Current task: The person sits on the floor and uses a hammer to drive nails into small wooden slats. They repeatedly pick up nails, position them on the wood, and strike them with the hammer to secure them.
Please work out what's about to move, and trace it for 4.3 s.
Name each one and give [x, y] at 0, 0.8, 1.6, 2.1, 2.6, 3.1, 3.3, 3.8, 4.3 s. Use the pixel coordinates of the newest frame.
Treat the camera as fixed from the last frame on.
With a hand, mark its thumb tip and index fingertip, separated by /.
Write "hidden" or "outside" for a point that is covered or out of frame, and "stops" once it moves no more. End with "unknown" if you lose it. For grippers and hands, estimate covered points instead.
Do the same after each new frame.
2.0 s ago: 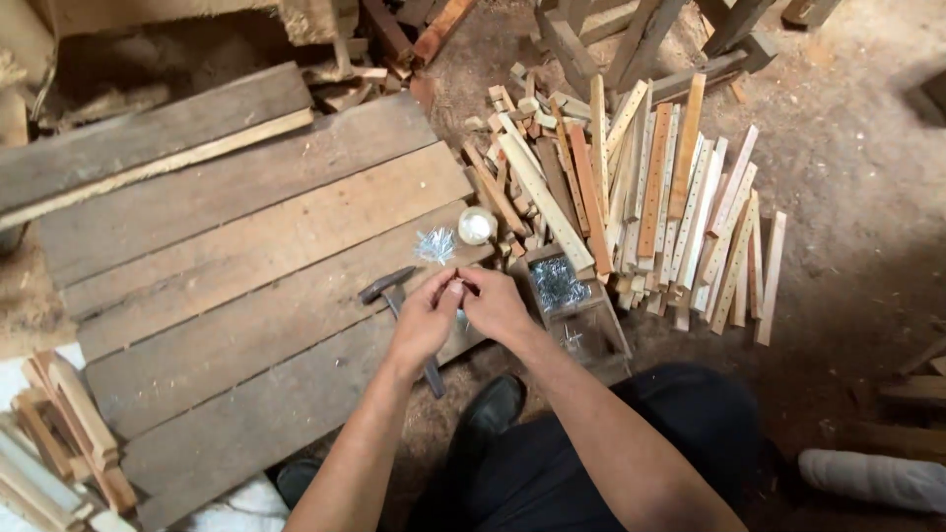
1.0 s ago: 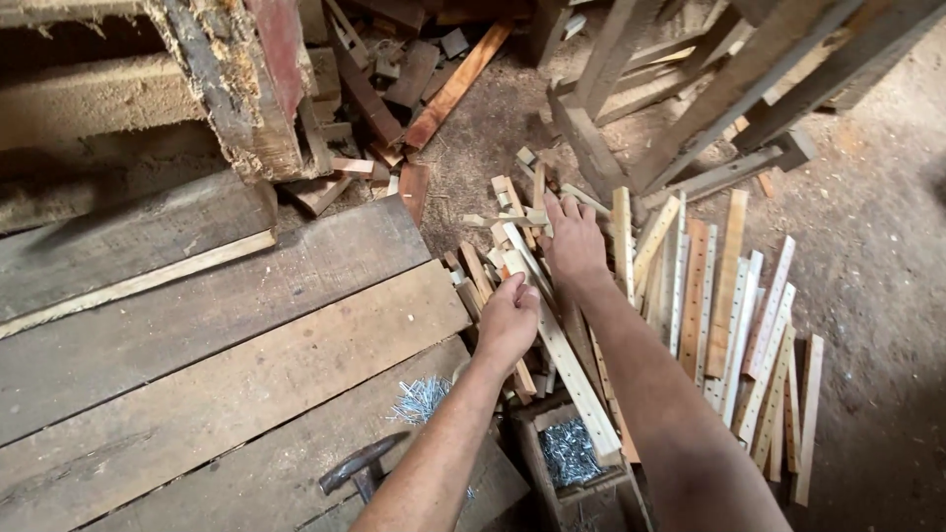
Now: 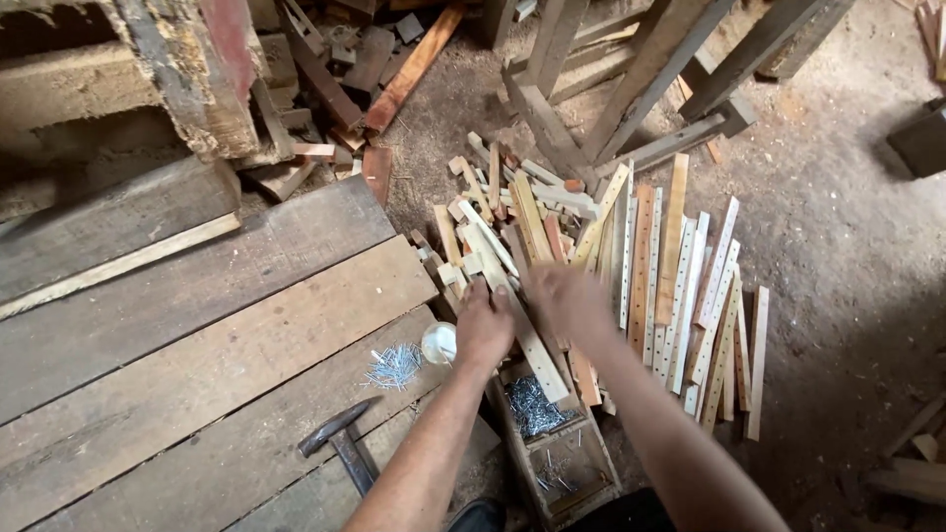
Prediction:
yellowish slat with drilled holes: [538, 244] [526, 275] [519, 269] [519, 266] [507, 314] [498, 321] stops
left hand: [503, 288]/[481, 281] [530, 282]/[523, 270] [521, 258]/[512, 244] [530, 249]/[523, 242] [528, 307]/[508, 302] [513, 309]/[498, 307] [509, 308]/[499, 306] [492, 257]/[488, 262] [494, 341]/[489, 354]
right hand: [542, 307]/[547, 306] [564, 239]/[573, 245] [522, 223]/[558, 203] [546, 237]/[576, 237] [524, 304]/[562, 301] [520, 365]/[535, 368] [549, 284]/[554, 294] [529, 253]/[559, 263] [515, 321]/[518, 329]

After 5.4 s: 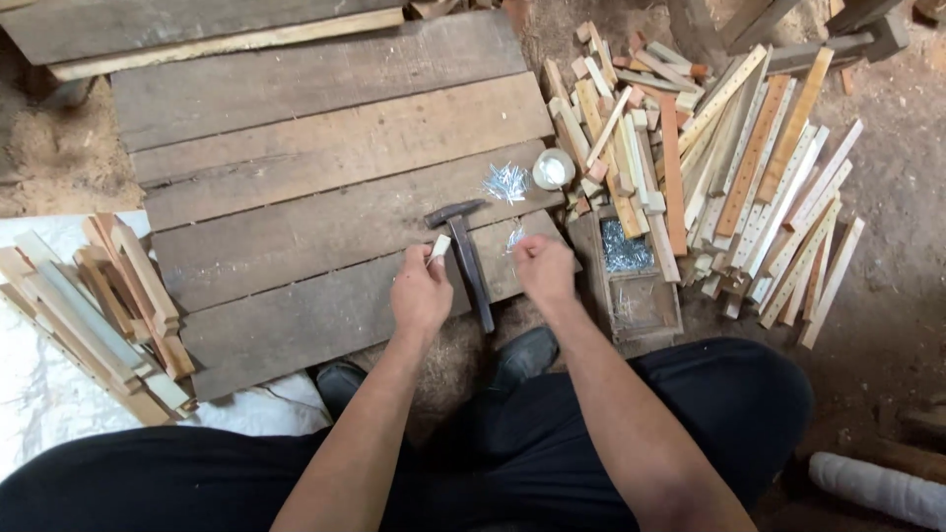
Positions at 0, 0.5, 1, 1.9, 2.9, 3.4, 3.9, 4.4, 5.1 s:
dark metal hammer: [469, 259] [469, 259] [469, 259] [469, 259] [472, 250] [480, 231] [475, 259] [474, 262] [474, 222]
short pale wooden slat: [438, 254] [405, 289] [392, 287] [385, 296] [395, 288] [397, 288] [396, 288] [394, 289] [385, 253]
small steel nail: hidden hidden [516, 250] [461, 258] [428, 248] [433, 245] [437, 246] [438, 246] [426, 208]
left hand: [439, 261]/[431, 258] [437, 262]/[434, 257] [430, 263]/[422, 245] [455, 251]/[464, 251] [428, 249]/[429, 250] [433, 252]/[435, 248] [433, 251]/[437, 248] [434, 252]/[436, 255] [420, 215]/[424, 211]
right hand: [513, 251]/[513, 250] [520, 252]/[519, 249] [508, 253]/[506, 252] [469, 245]/[467, 245] [467, 271]/[471, 287] [483, 272]/[481, 283] [485, 294]/[485, 263] [485, 298]/[485, 268] [475, 256]/[480, 233]

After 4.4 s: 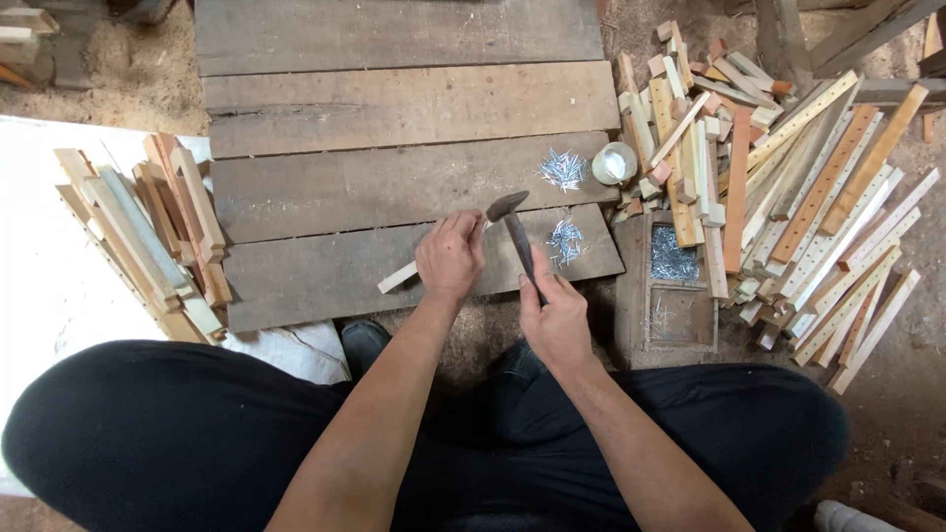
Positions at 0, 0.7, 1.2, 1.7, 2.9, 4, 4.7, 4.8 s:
dark metal hammer: [520, 241] [526, 201] [507, 183] [507, 180] [511, 170] [513, 217] [509, 233] [509, 233]
short pale wooden slat: [433, 256] [430, 218] [426, 210] [425, 208] [428, 208] [480, 209] [422, 217] [424, 216]
small steel nail: [483, 220] [479, 179] [475, 172] [475, 171] hidden hidden hidden hidden
left hand: [479, 226]/[480, 229] [472, 185]/[477, 183] [474, 178]/[469, 173] [470, 177]/[469, 174] [467, 185]/[462, 177] [499, 168]/[480, 170] [455, 201]/[447, 192] [462, 202]/[449, 187]
right hand: [525, 278]/[531, 248] [523, 235]/[531, 213] [512, 217]/[513, 184] [510, 220]/[513, 184] [510, 208]/[522, 169] [508, 227]/[515, 210] [562, 196]/[567, 193] [561, 195]/[562, 197]

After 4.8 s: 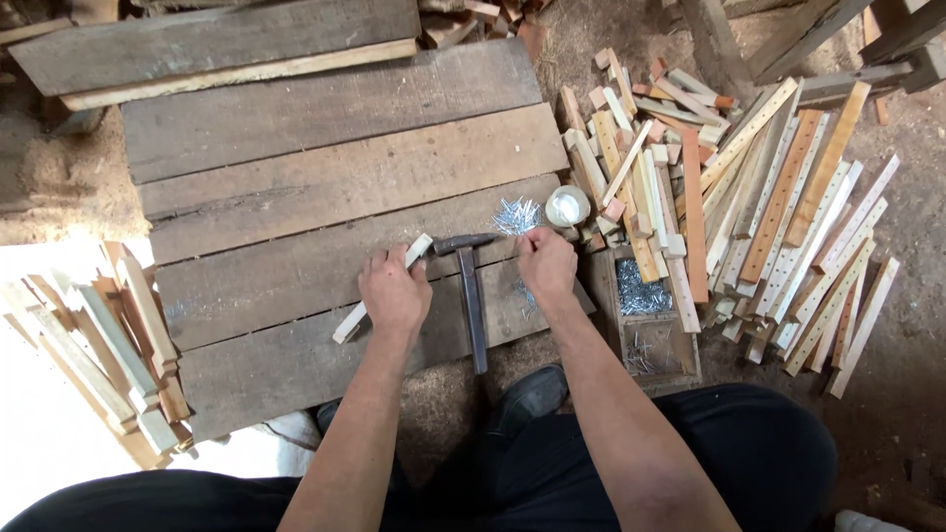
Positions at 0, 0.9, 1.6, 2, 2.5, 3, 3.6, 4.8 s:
dark metal hammer: [471, 288] [471, 288] [471, 288] [471, 288] [479, 276] [442, 271] [438, 271] [443, 259]
small steel nail: [526, 236] [457, 259] [444, 268] [401, 253] [416, 247] [417, 249] hidden hidden
left hand: [420, 267]/[406, 254] [458, 265]/[460, 263] [444, 274]/[446, 269] [398, 252]/[403, 252] [412, 252]/[416, 247] [416, 254]/[417, 249] stops
right hand: [522, 242]/[523, 242] [461, 250]/[460, 247] [451, 268]/[445, 250] [447, 298]/[483, 287] [470, 285]/[470, 304] [463, 301]/[456, 267] [450, 301]/[445, 272] [438, 287]/[453, 302]

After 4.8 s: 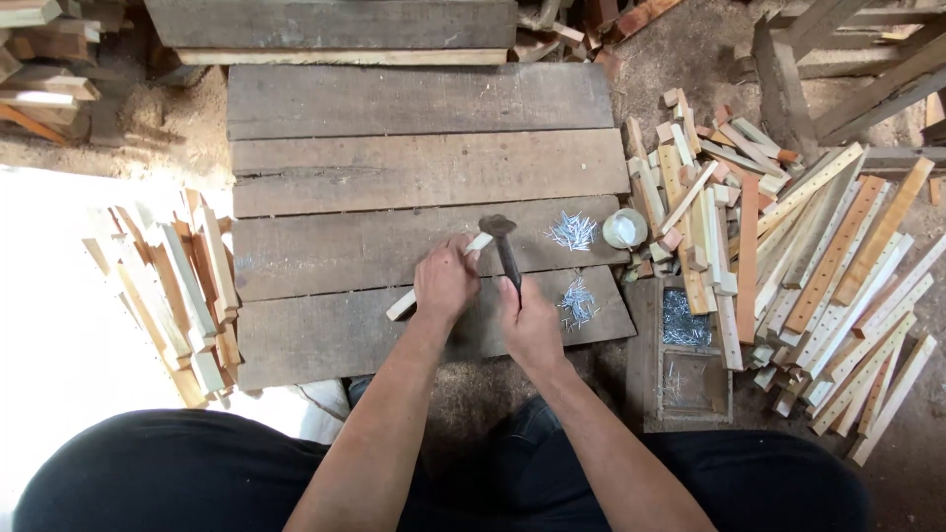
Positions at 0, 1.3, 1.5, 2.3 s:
dark metal hammer: [506, 256] [535, 276] stops
short pale wooden slat: [439, 275] [442, 248] [453, 251] [454, 281]
left hand: [473, 255]/[470, 247] [422, 227]/[433, 227] [446, 248]/[443, 277] [536, 278]/[533, 261]
right hand: [499, 281]/[507, 299] [491, 288]/[502, 270] [508, 277]/[504, 268] [568, 309]/[575, 305]

